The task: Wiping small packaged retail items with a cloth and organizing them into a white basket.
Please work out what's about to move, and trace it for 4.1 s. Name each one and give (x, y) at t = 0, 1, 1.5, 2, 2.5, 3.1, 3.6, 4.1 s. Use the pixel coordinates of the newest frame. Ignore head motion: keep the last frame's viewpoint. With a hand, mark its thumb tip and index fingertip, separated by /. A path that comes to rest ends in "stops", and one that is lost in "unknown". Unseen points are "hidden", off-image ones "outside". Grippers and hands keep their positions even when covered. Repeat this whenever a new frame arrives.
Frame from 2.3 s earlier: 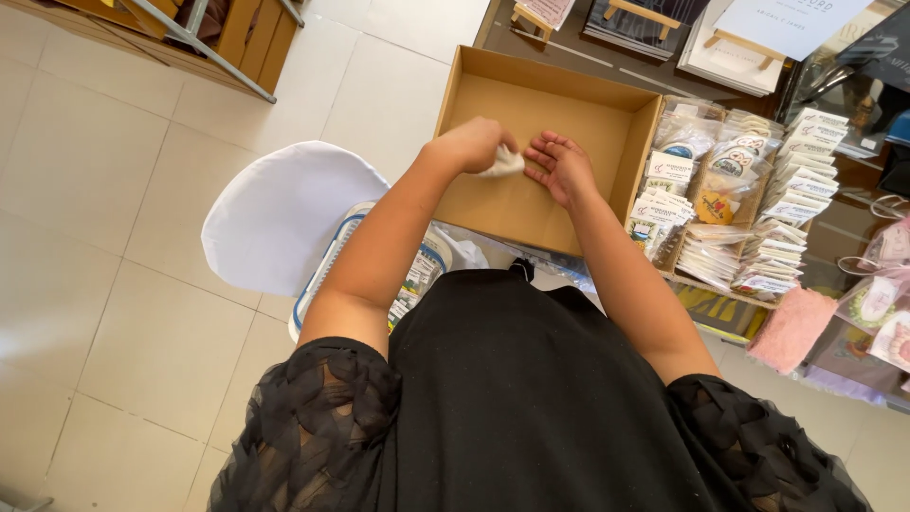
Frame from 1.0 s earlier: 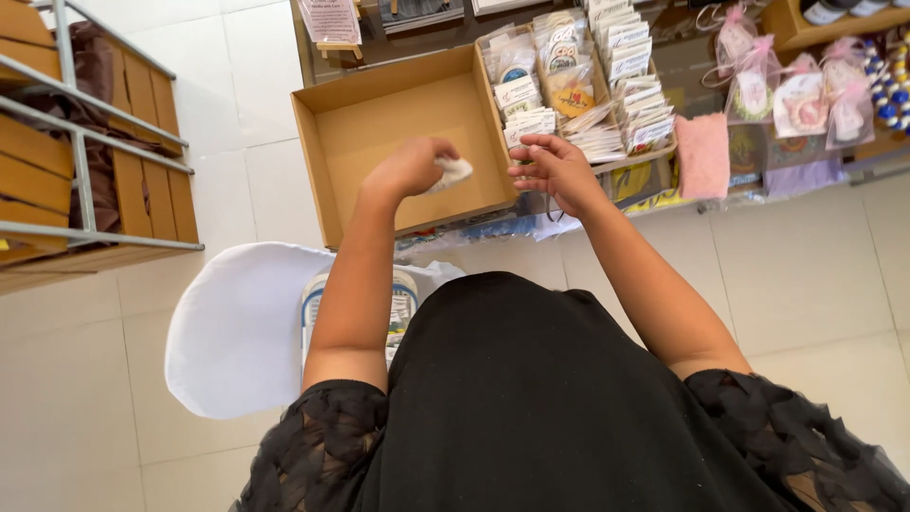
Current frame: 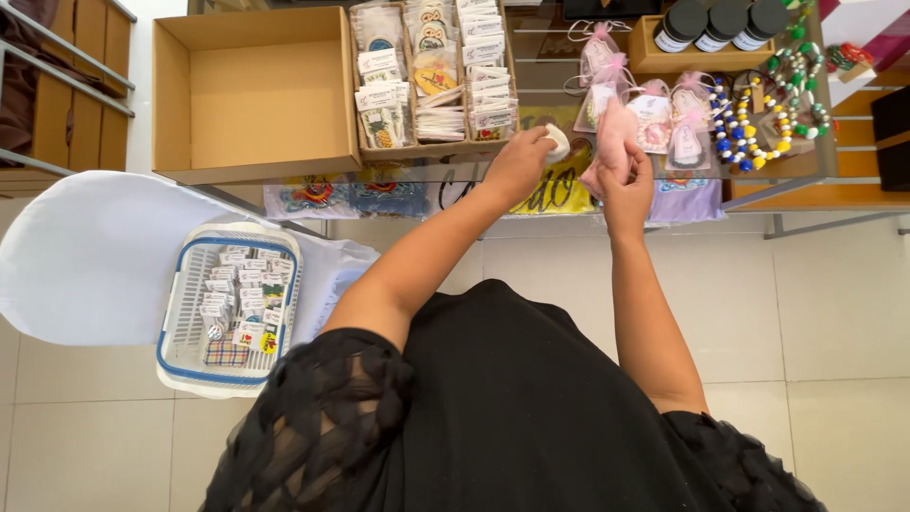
small white cloth: (556, 142) (501, 203) stops
pink cloth: (613, 144) (337, 116) (264, 120) (318, 39) (313, 37) (150, 61) (124, 125) (139, 190)
left hand: (544, 154)/(554, 148) (352, 163)/(338, 125) (287, 152)/(272, 115) (318, 67)/(325, 32) (308, 70)/(323, 43) (158, 88)/(161, 62) (138, 150)/(154, 128) (143, 213)/(165, 191)
right hand: (600, 168)/(629, 141) (362, 161)/(388, 111) (277, 179)/(293, 125) (392, 95)/(395, 65) (368, 69)/(370, 38) (355, 109)/(346, 93) (296, 229)/(303, 224) (327, 188)/(328, 173)

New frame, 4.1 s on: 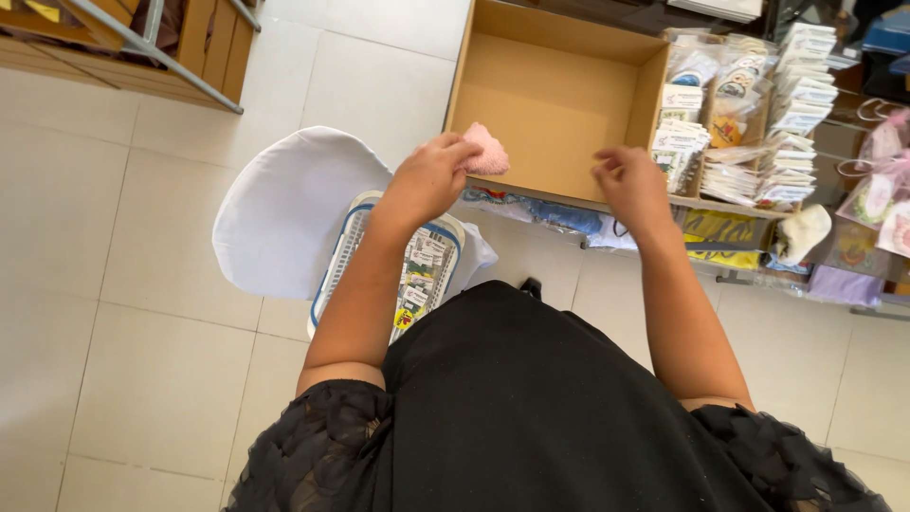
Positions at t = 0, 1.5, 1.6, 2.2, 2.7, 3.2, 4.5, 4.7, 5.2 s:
pink cloth: (483, 151) (389, 137) (389, 129) (410, 99) (412, 66) (458, 27) (606, 85) (597, 159) (575, 196)
empty brown cardboard box: (555, 102) (518, 116) (518, 115) (505, 120) (511, 131) (518, 153) (512, 79) (528, 68) (516, 94)
left hand: (460, 172)/(482, 154) (388, 155)/(379, 137) (389, 145)/(378, 122) (405, 107)/(400, 84) (406, 83)/(397, 59) (454, 52)/(445, 25) (577, 122)/(593, 83) (571, 183)/(585, 160) (550, 218)/(568, 204)
right hand: (597, 176)/(598, 162) (581, 200)/(607, 155) (580, 200)/(610, 148) (589, 206)/(610, 159) (617, 119)/(639, 109) (587, 142)/(589, 137) (623, 82)/(664, 44) (644, 96)/(679, 50) (623, 109)/(628, 98)

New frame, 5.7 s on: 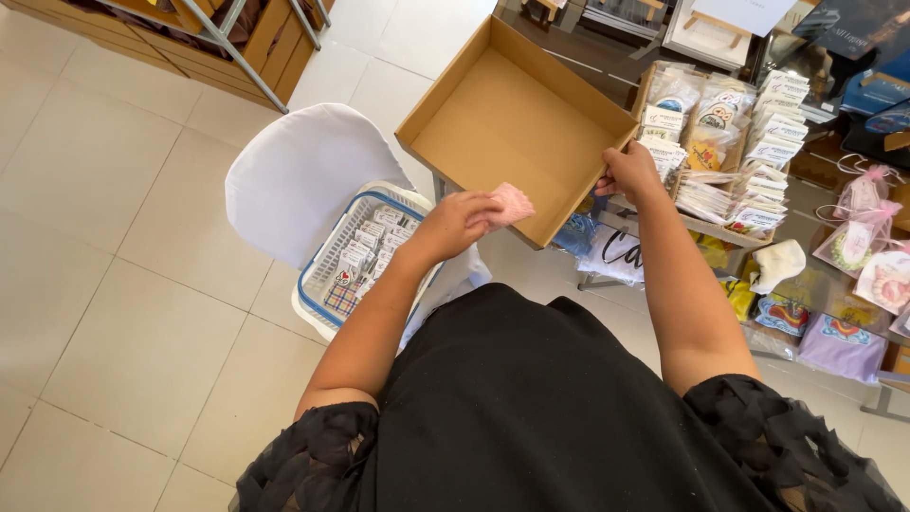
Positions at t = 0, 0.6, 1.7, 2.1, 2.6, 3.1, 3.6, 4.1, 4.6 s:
pink cloth: (508, 205) (421, 119) (558, 199) (592, 218) (572, 232) (539, 246) (510, 261) (458, 266) (407, 324)
empty brown cardboard box: (518, 131) (525, 123) (516, 125) (516, 125) (516, 125) (516, 125) (517, 125) (472, 159) (430, 218)
left hand: (484, 227)/(501, 212) (417, 147)/(419, 121) (512, 213)/(533, 212) (501, 229)/(507, 213) (479, 191)/(476, 178) (457, 162)/(459, 159) (468, 162)/(468, 167) (427, 214)/(433, 221) (368, 284)/(377, 284)
right hand: (608, 155)/(611, 150) (578, 194)/(616, 191) (549, 216)/(560, 210) (578, 221)/(589, 217) (562, 238)/(574, 228) (535, 251)/(543, 230) (509, 238)/(507, 228) (486, 228)/(466, 232) (428, 290)/(416, 289)

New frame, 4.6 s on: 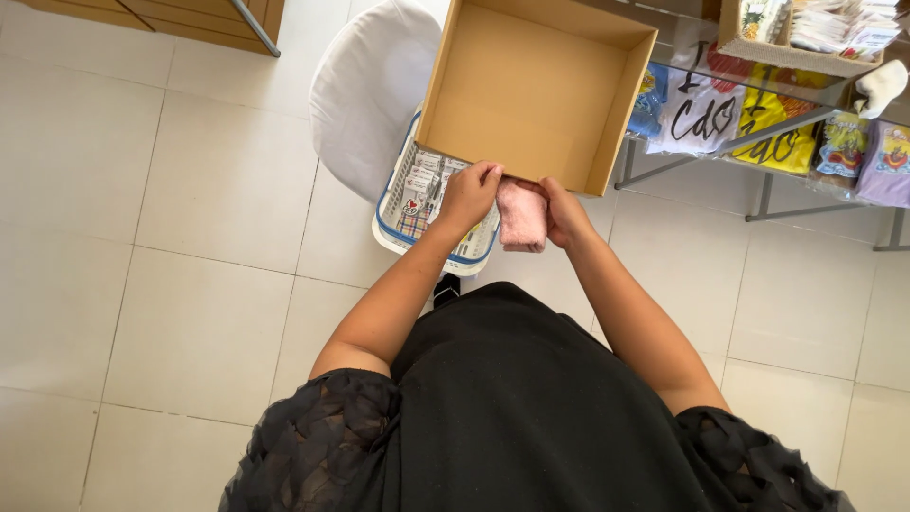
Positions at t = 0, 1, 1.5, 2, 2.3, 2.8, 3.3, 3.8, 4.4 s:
pink cloth: (522, 216) (440, 256) (427, 253) (485, 258) (546, 233) (598, 205) (664, 88) outside outside
empty brown cardboard box: (533, 94) (454, 161) (443, 160) (428, 160) stops
left hand: (498, 170)/(501, 173) (421, 213)/(421, 217) (410, 207)/(413, 211) (493, 236)/(500, 229) (538, 232)/(528, 208) (589, 181)/(598, 159) (657, 77)/(666, 42) outside outside
right hand: (541, 174)/(522, 179) (451, 224)/(444, 227) (433, 225)/(429, 227) (496, 245)/(505, 229) (552, 235)/(593, 213) (598, 205)/(612, 183) (660, 87)/(671, 73) outside outside

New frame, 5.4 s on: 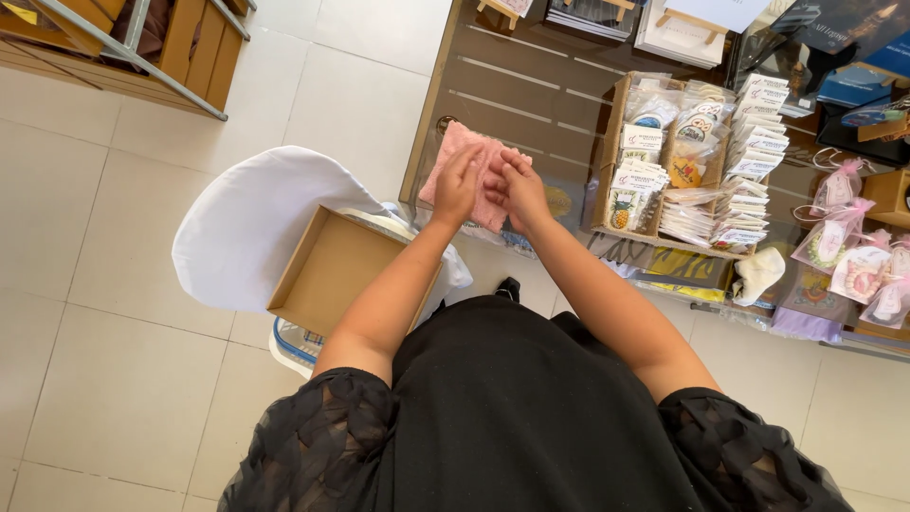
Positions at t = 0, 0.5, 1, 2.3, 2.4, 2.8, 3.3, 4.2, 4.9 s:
pink cloth: (473, 175) (462, 126) (452, 60) (444, 168) (443, 154) (438, 83) (450, 66) (501, 154) (507, 138)
left hand: (474, 166)/(485, 147) (443, 100)/(469, 100) (441, 28)/(460, 33) (430, 145)/(452, 144) (430, 130)/(449, 128) (421, 53)/(439, 60) (443, 35)/(460, 45) (519, 112)/(521, 140) (510, 101)/(526, 107)
right hand: (508, 166)/(504, 154) (480, 140)/(486, 109) (469, 72)/(470, 40) (469, 181)/(465, 151) (469, 164)/(463, 136) (457, 93)/(450, 67) (473, 76)/(464, 55) (523, 182)/(526, 156) (548, 126)/(528, 130)

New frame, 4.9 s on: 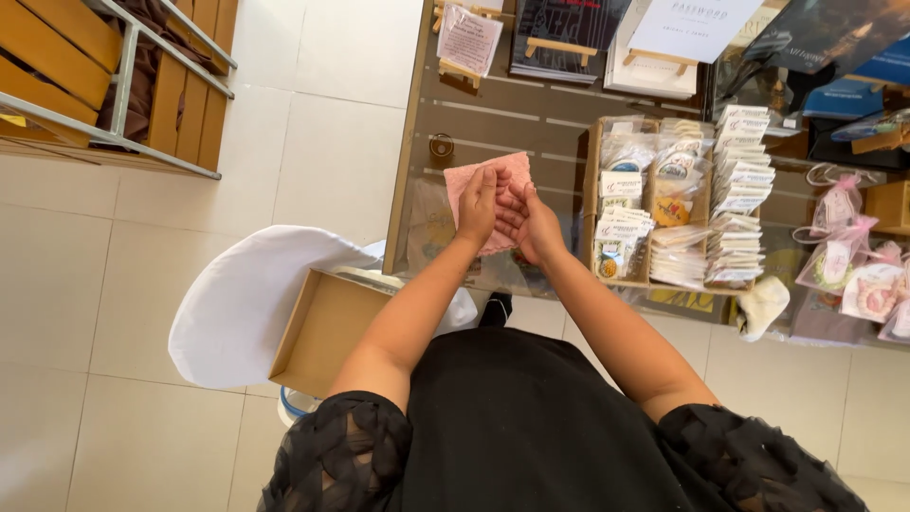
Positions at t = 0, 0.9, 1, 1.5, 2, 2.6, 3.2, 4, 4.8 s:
pink cloth: (489, 201) (506, 95) (511, 93) (529, 130) (550, 210) (530, 230) (510, 240) (633, 371) (795, 370)
left hand: (488, 170)/(506, 170) (522, 50)/(531, 61) (529, 46)/(538, 60) (535, 83)/(551, 99) (570, 179)/(578, 191) (536, 209)/(551, 218) (504, 218)/(531, 226) (634, 392)/(647, 366) (764, 388)/(801, 379)
right hand: (531, 183)/(510, 186) (542, 81)/(530, 89) (544, 90)/(544, 88) (544, 145)/(557, 131) (562, 231)/(578, 211) (540, 247)/(562, 230) (530, 260)/(543, 246) (634, 390)/(651, 372) (781, 379)/(814, 360)

